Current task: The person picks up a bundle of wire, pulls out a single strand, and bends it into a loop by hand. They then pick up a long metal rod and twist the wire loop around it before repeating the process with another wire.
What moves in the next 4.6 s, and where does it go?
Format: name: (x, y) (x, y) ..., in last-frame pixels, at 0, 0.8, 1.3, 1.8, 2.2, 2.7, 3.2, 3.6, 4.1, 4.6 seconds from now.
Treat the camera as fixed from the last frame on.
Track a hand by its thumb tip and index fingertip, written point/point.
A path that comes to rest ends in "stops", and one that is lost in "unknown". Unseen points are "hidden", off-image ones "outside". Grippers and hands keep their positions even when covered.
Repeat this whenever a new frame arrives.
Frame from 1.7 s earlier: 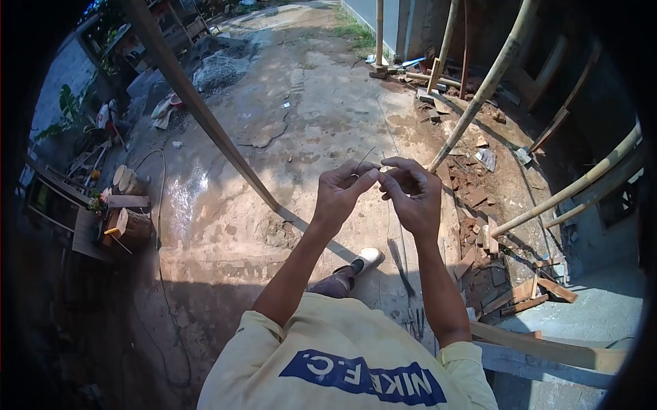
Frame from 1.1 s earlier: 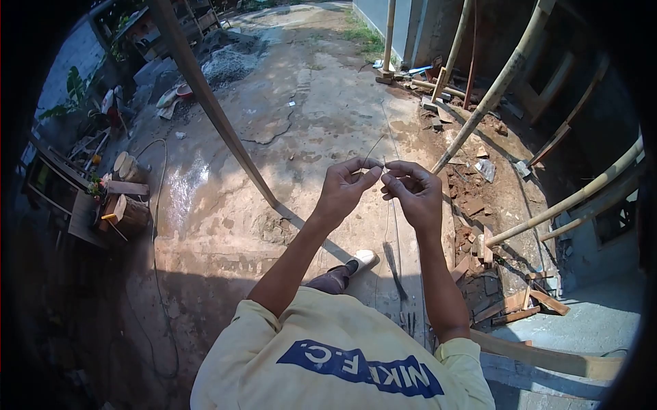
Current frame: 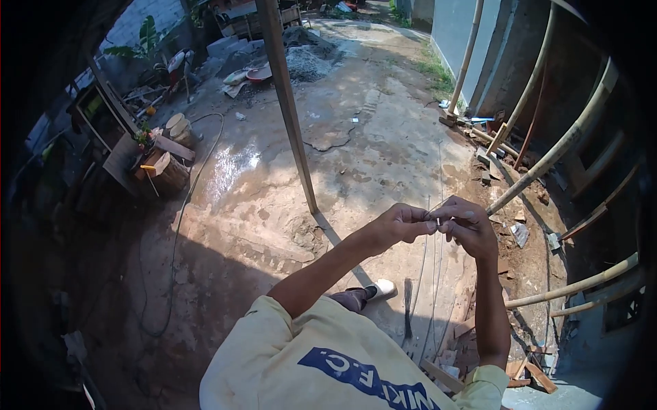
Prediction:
thin metal wire strand: (433, 217) (452, 222) (451, 222) (443, 226) (445, 228) (441, 242) (431, 254) (435, 246) (433, 239) (433, 239)
left hand: (435, 226)/(439, 231) (450, 224)/(445, 221) (445, 225)/(443, 221) (440, 232)/(438, 228) (442, 229)/(439, 232) (438, 251)/(436, 245) (430, 257)/(427, 252) (433, 248)/(430, 241) (429, 237)/(426, 233) (432, 246)/(429, 238)
right hand: (439, 226)/(433, 214) (452, 224)/(463, 226) (455, 226)/(455, 229) (451, 226)/(449, 233) (452, 233)/(450, 236) (453, 247)/(446, 245) (429, 265)/(436, 263) (437, 253)/(439, 249) (430, 245)/(433, 243) (433, 247)/(428, 242)

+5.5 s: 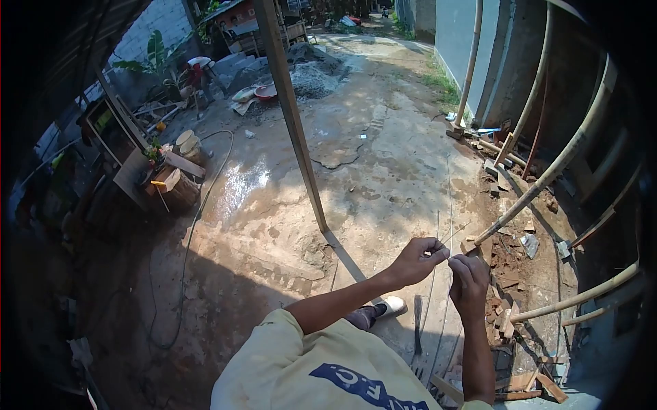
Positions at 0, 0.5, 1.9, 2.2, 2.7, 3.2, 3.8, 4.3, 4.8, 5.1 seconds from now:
thin metal wire strand: (448, 252) (454, 248) (454, 244) (457, 245) (457, 242) (452, 248) (451, 263) (459, 252) stops
left hand: (448, 252)/(445, 258) (453, 250)/(451, 254) (446, 248)/(450, 239) (451, 248)/(450, 242) (453, 242)/(450, 246) (446, 253)/(443, 249) (446, 268)/(443, 267) (451, 259)/(453, 252) (448, 251)/(453, 244) (446, 252)/(451, 248)
right hand: (455, 266)/(454, 260) (458, 258)/(463, 256) (460, 250)/(463, 245) (462, 252)/(464, 248) (461, 250)/(467, 245) (454, 256)/(460, 250) (452, 270)/(456, 269) (465, 255)/(459, 254) (475, 249)/(465, 244) (467, 258)/(467, 248)

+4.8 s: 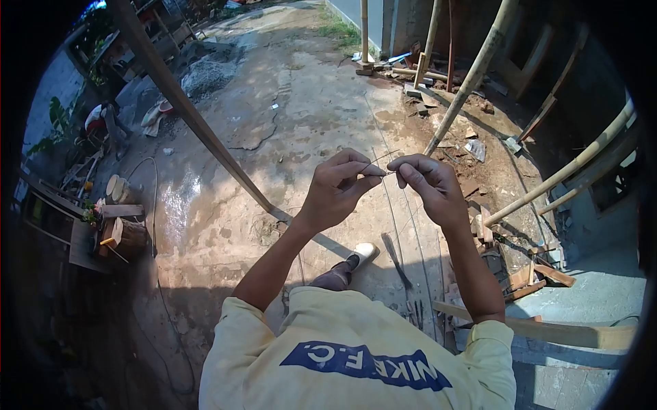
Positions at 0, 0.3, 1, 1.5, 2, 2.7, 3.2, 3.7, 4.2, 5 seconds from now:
thin metal wire strand: (389, 171) (388, 176) (387, 179) (382, 183) (380, 192) (385, 194) (385, 198) (386, 195) (395, 190) (384, 188)
left hand: (376, 182)/(377, 173) (374, 184)/(378, 178) (382, 186)/(383, 183) (374, 189)/(381, 188) (372, 194)/(383, 195) (379, 198)/(382, 195) (378, 204)/(381, 202) (383, 200)/(383, 201) (391, 199)/(389, 194) (378, 196)/(377, 190)
right hand: (402, 169)/(391, 168) (399, 181)/(394, 171) (393, 184)/(395, 174) (389, 188)/(388, 177) (384, 199)/(390, 187) (391, 204)/(393, 192) (392, 206)/(392, 196) (396, 200)/(395, 192) (400, 194)/(401, 192) (389, 193)/(389, 188)

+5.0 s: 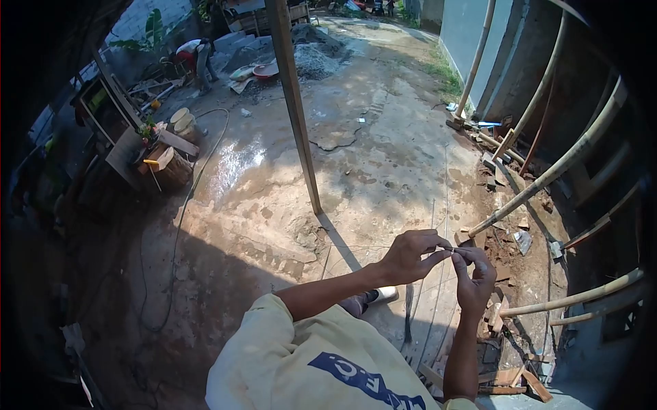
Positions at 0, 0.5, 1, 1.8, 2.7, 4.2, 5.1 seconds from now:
thin metal wire strand: (454, 249) (455, 254) (451, 255) (456, 216) (457, 257) (464, 275) (474, 270)
left hand: (447, 254)/(447, 248) (449, 259)/(450, 252) (444, 252)/(448, 250) (349, 163)/(361, 167) (451, 250)/(456, 247) (468, 268)/(466, 271) (472, 268)/(473, 267)
right hand: (455, 256)/(457, 251) (458, 258)/(458, 254) (455, 259)/(454, 258) (524, 276)/(520, 277) (460, 263)/(461, 260) (466, 279)/(468, 275) (473, 278)/(481, 273)

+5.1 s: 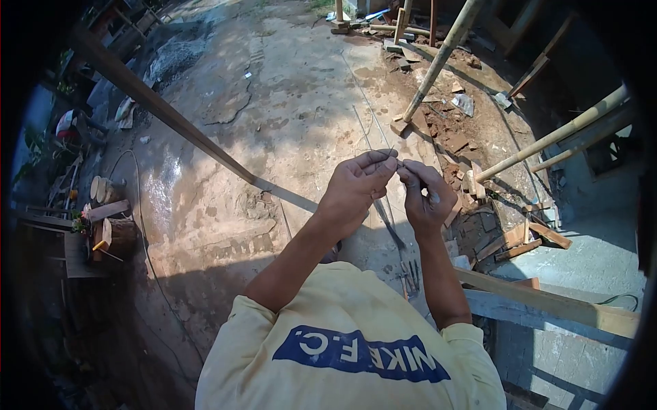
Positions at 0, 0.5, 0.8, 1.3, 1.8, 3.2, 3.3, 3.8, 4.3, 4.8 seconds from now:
thin metal wire strand: (397, 161) (400, 185) (397, 192) (389, 194) (386, 194) (398, 196) (398, 198) (388, 194) (378, 197) (359, 110)
left hand: (391, 161)/(396, 159) (393, 187)/(401, 189) (395, 190)/(400, 188) (379, 190)/(388, 196) (375, 194)/(381, 197) (386, 195)/(393, 197) (384, 196)/(392, 198) (382, 194)/(384, 192) (375, 191)/(376, 192) (316, 108)/(322, 109)
right hand: (403, 170)/(409, 161) (404, 193)/(408, 184) (399, 196)/(410, 173) (379, 206)/(384, 173) (386, 208)/(397, 197) (401, 205)/(411, 195) (402, 208)/(410, 197) (395, 207)/(399, 194) (386, 210)/(389, 197) (402, 130)/(398, 128)

